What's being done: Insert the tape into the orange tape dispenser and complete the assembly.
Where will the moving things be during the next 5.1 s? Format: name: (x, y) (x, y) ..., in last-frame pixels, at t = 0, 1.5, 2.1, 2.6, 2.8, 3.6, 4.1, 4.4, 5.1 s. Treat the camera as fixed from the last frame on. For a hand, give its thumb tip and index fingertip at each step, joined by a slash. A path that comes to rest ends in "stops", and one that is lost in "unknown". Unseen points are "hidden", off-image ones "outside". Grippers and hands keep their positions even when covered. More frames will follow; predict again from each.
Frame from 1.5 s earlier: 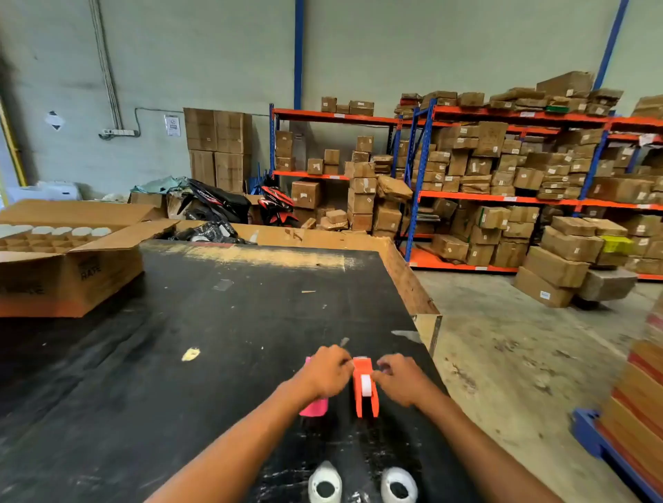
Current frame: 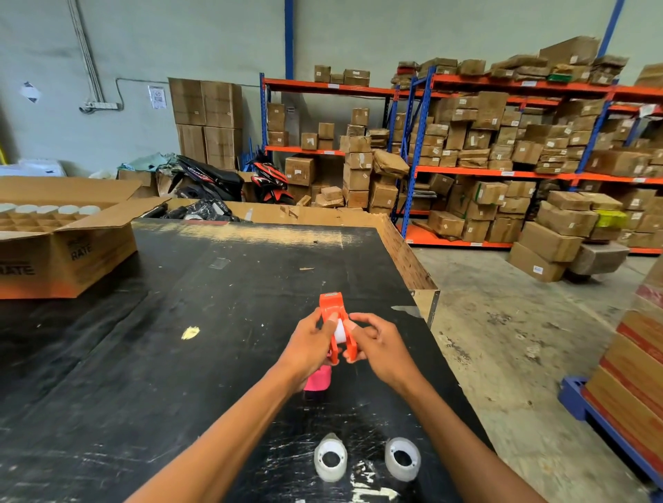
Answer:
orange tape dispenser body: (334, 325) (387, 360) (375, 366) (349, 358) (345, 359) (309, 349) stops
orange dispenser side cover: (349, 332) (395, 400) (395, 400) (395, 400) (395, 400) (367, 366) (323, 352) (317, 358) (306, 361)
clear tape roll: (402, 458) (402, 458) (402, 458) (379, 370) (363, 365) (320, 356) (320, 357) (319, 357) (314, 356)
empty white tape core: (340, 331) (391, 368) (441, 459) (436, 461) stops
left hand: (335, 315)/(347, 319) (390, 350)/(402, 366) (380, 359)/(382, 367) (352, 350)/(355, 358) (348, 350)/(354, 359) (312, 342)/(318, 346) (310, 340)/(322, 349) (310, 337)/(323, 350) (305, 334)/(323, 347)
right hand: (346, 324)/(345, 316) (393, 372)/(395, 365) (426, 474)/(424, 420) (376, 391)/(376, 367) (365, 382)/(359, 355) (364, 367)/(371, 362) (336, 345)/(332, 328) (333, 351)/(329, 328) (324, 353)/(324, 327)

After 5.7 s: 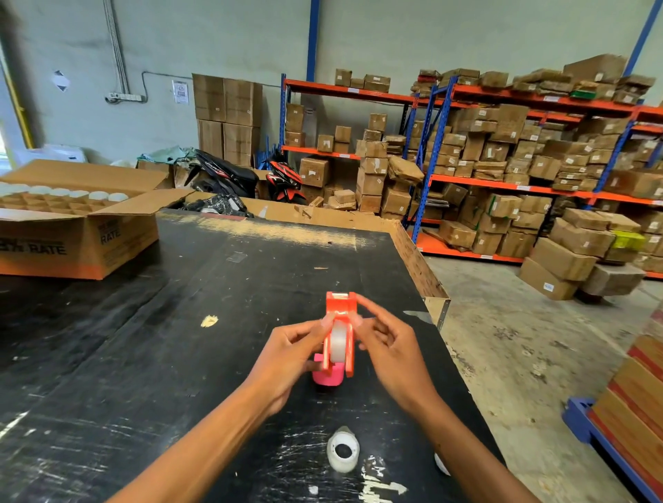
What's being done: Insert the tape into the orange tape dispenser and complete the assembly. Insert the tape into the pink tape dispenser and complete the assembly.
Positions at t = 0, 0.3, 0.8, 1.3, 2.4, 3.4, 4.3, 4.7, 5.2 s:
orange tape dispenser body: (338, 330) (341, 328) (335, 316) (333, 317) (341, 351) (390, 343) (375, 360) stops
orange dispenser side cover: (351, 335) (354, 333) (350, 322) (345, 322) (352, 354) (392, 351) (390, 371) stops
clear tape roll: (338, 341) (341, 342) (338, 327) (332, 331) (338, 361) (382, 353) (384, 361) stops
left hand: (333, 319)/(349, 328) (337, 316)/(352, 317) (330, 301)/(349, 316) (327, 304)/(343, 312) (347, 354)/(351, 329) (384, 335)/(375, 342) (361, 343)/(372, 348) (323, 384)/(330, 355) (339, 378)/(334, 344)
right hand: (352, 318)/(351, 295) (359, 297)/(347, 293) (355, 303)/(334, 300) (326, 321)/(329, 299) (348, 304)/(347, 311) (392, 329)/(384, 342) (399, 335)/(399, 358) (334, 342)/(341, 354) (328, 344)/(339, 343)

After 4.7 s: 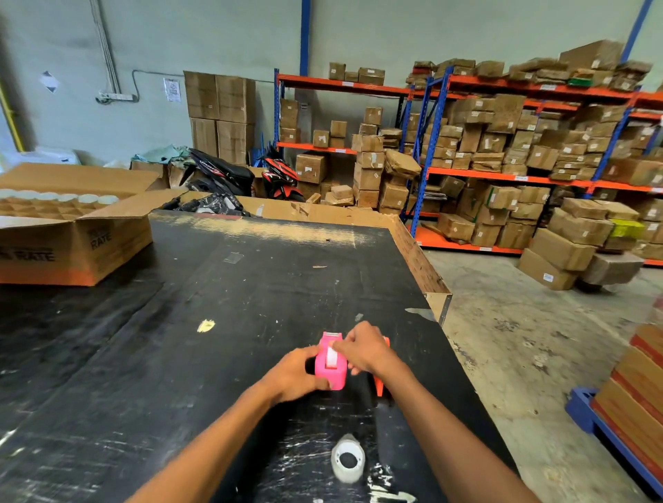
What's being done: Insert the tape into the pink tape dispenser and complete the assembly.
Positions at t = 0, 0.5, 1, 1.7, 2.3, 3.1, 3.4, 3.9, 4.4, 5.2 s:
clear tape roll: (348, 459) (348, 459) (348, 459) (348, 459) (346, 460) (322, 379) (315, 376) (325, 364) (330, 349) (331, 356)
empty white tape core: (331, 357) (330, 349) (337, 333) (378, 411) (386, 435) (394, 463) stops
small translucent dispenser spindle: hidden hidden (338, 333) (336, 382) (320, 395) (311, 380) (317, 376) (325, 363) hidden hidden
left hand: (325, 390)/(332, 359) (341, 383)/(336, 347) (332, 394)/(327, 347) (338, 372)/(345, 376) (318, 395)/(324, 389) (309, 377)/(329, 374) (324, 374)/(321, 377) (323, 357)/(331, 361) (327, 339)/(334, 336) (334, 371)/(323, 344)
right hand: (335, 346)/(343, 358) (330, 347)/(340, 346) (335, 330)/(349, 343) (371, 426)/(393, 420) (327, 464)/(348, 430) (321, 394)/(333, 328) (311, 392)/(321, 322) (323, 380)/(330, 333) (325, 331)/(325, 342) (331, 345)/(334, 347)

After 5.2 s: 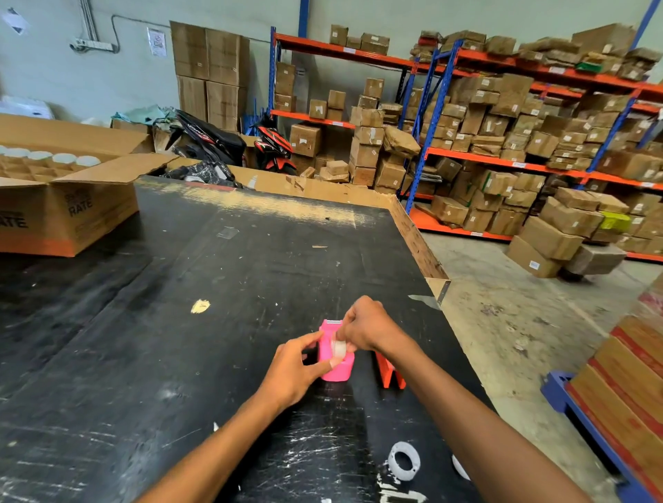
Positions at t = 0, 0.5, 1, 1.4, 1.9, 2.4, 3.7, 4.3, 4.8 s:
empty white tape core: (460, 468) (460, 468) (460, 468) (460, 468) (460, 468) (460, 468) (460, 468) (435, 445) (304, 359)
empty white tape core: (404, 460) (404, 460) (404, 460) (404, 460) (404, 460) (404, 460) (404, 460) (371, 443) (249, 350)
left hand: (340, 362)/(328, 332) (339, 361)/(327, 331) (340, 362)/(327, 335) (341, 360)/(339, 332) (339, 359)/(334, 334) (339, 358)/(335, 334) (399, 402)/(399, 371) (388, 455)/(380, 441) (258, 351)/(261, 320)
right hand: (337, 335)/(340, 336) (333, 338)/(336, 335) (333, 345)/(334, 337) (342, 318)/(336, 320) (330, 317)/(328, 317) (332, 321)/(329, 321) (416, 362)/(411, 358) (427, 461)/(430, 436) (295, 370)/(299, 348)

